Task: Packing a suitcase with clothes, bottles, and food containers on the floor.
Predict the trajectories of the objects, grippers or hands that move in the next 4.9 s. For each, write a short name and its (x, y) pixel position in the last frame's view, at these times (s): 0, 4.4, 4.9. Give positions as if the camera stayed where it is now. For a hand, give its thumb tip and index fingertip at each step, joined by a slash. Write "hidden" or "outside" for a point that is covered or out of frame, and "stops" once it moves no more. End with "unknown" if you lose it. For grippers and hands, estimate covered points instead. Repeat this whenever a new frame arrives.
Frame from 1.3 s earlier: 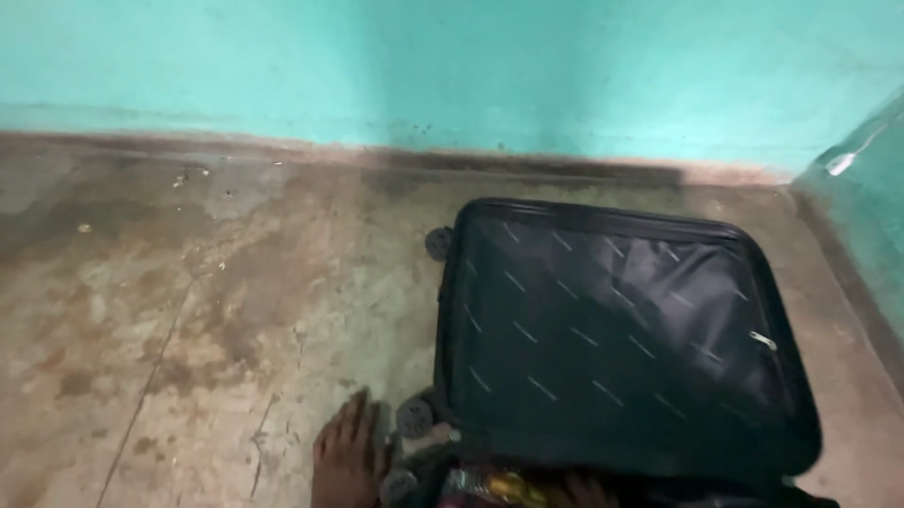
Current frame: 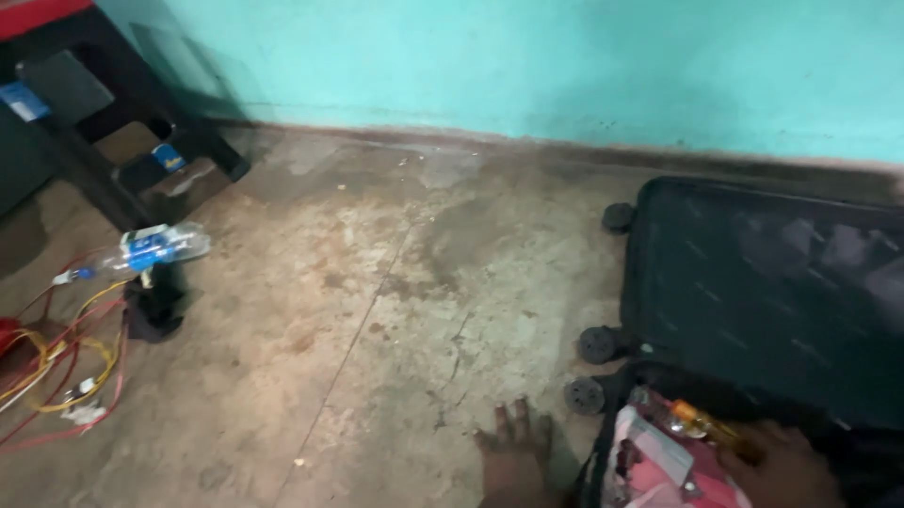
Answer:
small yellow oil bottle with orange cap: (713, 430) (379, 385) hidden
left hand: (557, 473)/(547, 416) (261, 298)/(249, 274) (228, 282)/(204, 247)
right hand: (728, 467)/(727, 435) (386, 380)/(406, 364) unknown

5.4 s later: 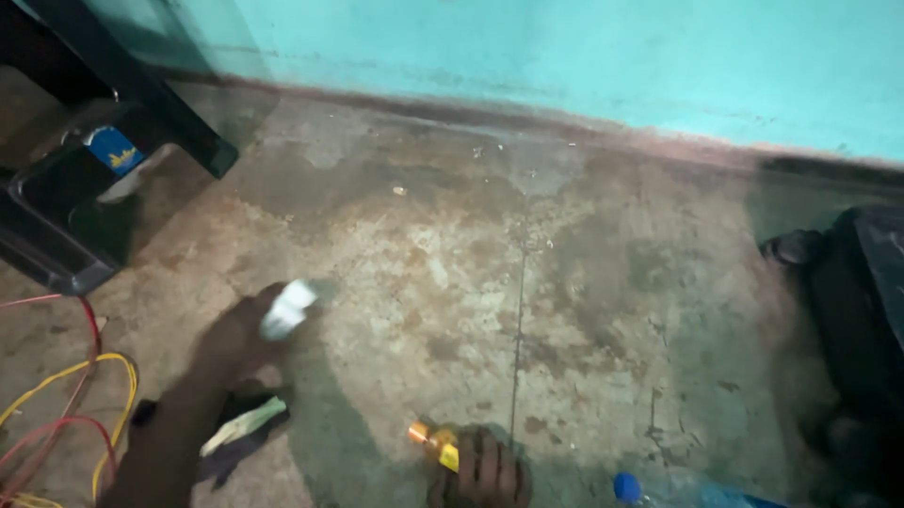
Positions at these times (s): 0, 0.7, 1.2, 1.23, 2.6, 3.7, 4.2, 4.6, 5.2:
white bottle with green and purple label: (288, 310) outside outside outside outside outside outside outside outside
left hand: (286, 342)/(279, 285) (606, 455)/(610, 417) outside outside outside outside outside outside outside

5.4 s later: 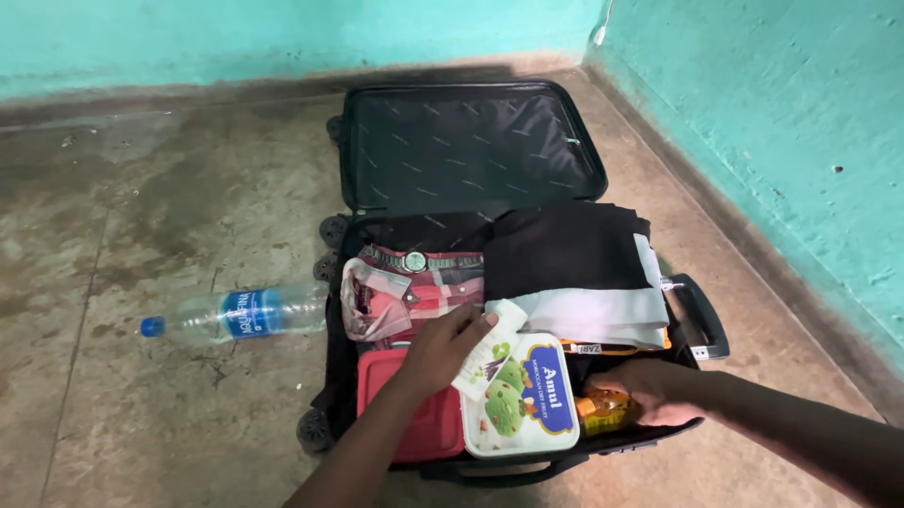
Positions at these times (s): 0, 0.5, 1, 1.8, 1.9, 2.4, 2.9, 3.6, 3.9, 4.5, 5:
small yellow oil bottle with orange cap: (605, 404) (619, 328) (537, 328) (542, 324) (535, 321) (436, 302) (408, 278) (506, 328) (520, 321) (468, 297) (491, 340)
white bottle with green and purple label: (489, 350) (480, 330) (467, 320) (259, 391) (273, 405) (255, 388) stops
left hand: (491, 319)/(477, 336) (465, 299)/(478, 313) (436, 288)/(447, 279) (280, 338)/(288, 351) (293, 355)/(296, 364) (359, 311)/(343, 290) (407, 319)/(397, 289) (471, 298)/(489, 283) (480, 266)/(490, 241) (474, 266)/(489, 253) (548, 351)/(529, 360)
right hand: (627, 422)/(595, 399) (587, 340)/(579, 323) (495, 318)/(497, 312) (520, 294)/(514, 296) (516, 307)/(504, 288) (440, 319)/(418, 285) (417, 242)/(407, 255) (481, 313)/(462, 297) (476, 330)/(475, 293) (484, 254)/(473, 240) (513, 274)/(546, 280)

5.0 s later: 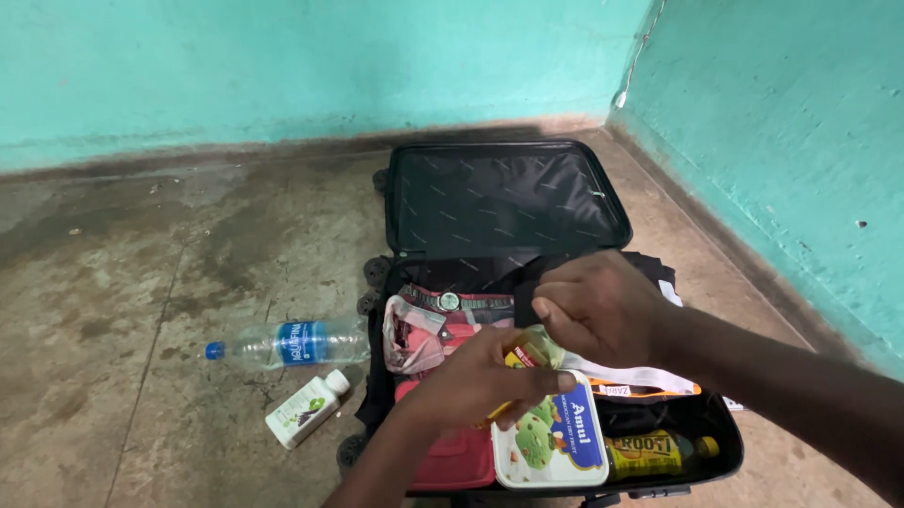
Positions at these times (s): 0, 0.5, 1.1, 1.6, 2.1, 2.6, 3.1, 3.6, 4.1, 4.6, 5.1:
small yellow oil bottle with orange cap: (520, 370) (520, 338) (507, 335) (516, 347) (517, 346) (517, 357) (530, 353) (484, 327) (443, 303) (460, 289) (484, 339)
left hand: (571, 382)/(554, 391) (563, 346)/(547, 349) (549, 336)/(538, 340) (539, 335)/(516, 322) (545, 354)/(527, 356) (542, 371)/(542, 367) (562, 353)/(559, 331) (530, 315)/(525, 284) (440, 261)/(450, 273) (461, 267)/(479, 254) (477, 321)/(501, 303)
right hand: (540, 310)/(570, 317) (519, 291)/(548, 301) (524, 291)/(540, 294) (499, 319)/(515, 329) (502, 341)/(524, 335) (540, 195)/(506, 208) (471, 263)/(443, 260) (441, 285)/(422, 244) (450, 321)/(434, 279) (443, 315)/(443, 300) (470, 367)/(463, 357)

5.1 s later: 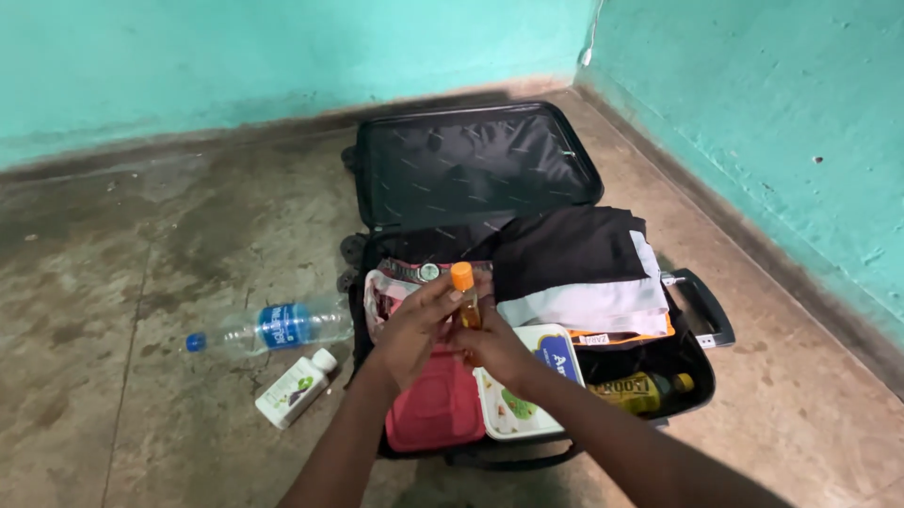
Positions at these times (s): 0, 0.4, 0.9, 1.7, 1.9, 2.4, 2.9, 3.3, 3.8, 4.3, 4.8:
small yellow oil bottle with orange cap: (468, 310) (450, 305) (505, 300) (525, 340) (513, 327) (537, 291) (530, 293) (506, 287) (512, 295) (494, 277) (500, 284)
left hand: (458, 292)/(481, 274) (435, 290)/(452, 273) (501, 186)/(512, 177) (524, 221)/(535, 225) (547, 211)/(557, 214) (568, 242)/(573, 234) (560, 263)/(571, 279) (533, 235)/(542, 248) (531, 219)/(541, 245) (519, 284)/(509, 271) (527, 303)/(517, 262)
right hand: (455, 339)/(448, 331) (437, 314)/(432, 308) (486, 337)/(507, 294) (505, 357)/(493, 353) (492, 330)/(481, 335) (500, 336)/(504, 315) (511, 333)/(517, 312) (492, 320)/(497, 297) (494, 318)/(492, 310) (532, 283)/(528, 274) (501, 281)/(516, 269)

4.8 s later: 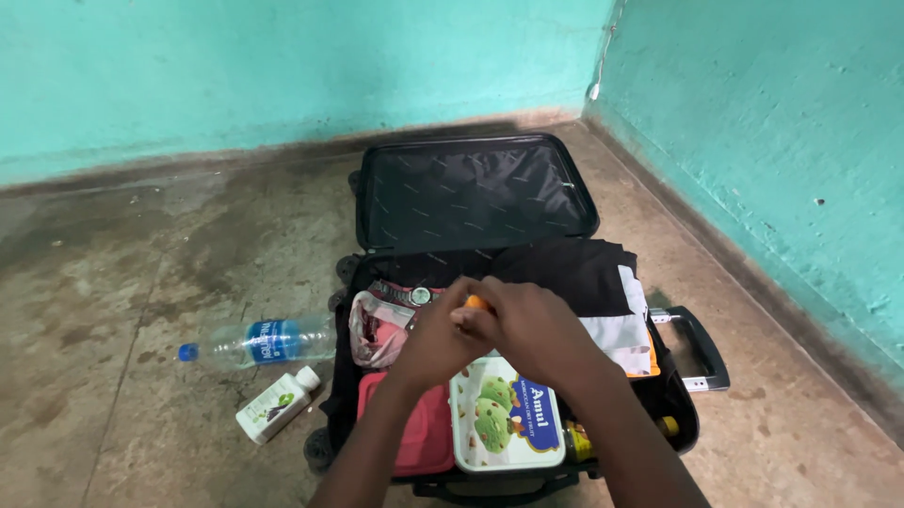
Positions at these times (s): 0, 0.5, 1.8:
small yellow oil bottle with orange cap: (469, 316) (442, 344) (367, 335)
left hand: (496, 336)/(489, 295) (479, 357)/(483, 300) (349, 366)/(350, 335)
right hand: (466, 313)/(485, 302) (449, 314)/(464, 306) (351, 338)/(367, 320)

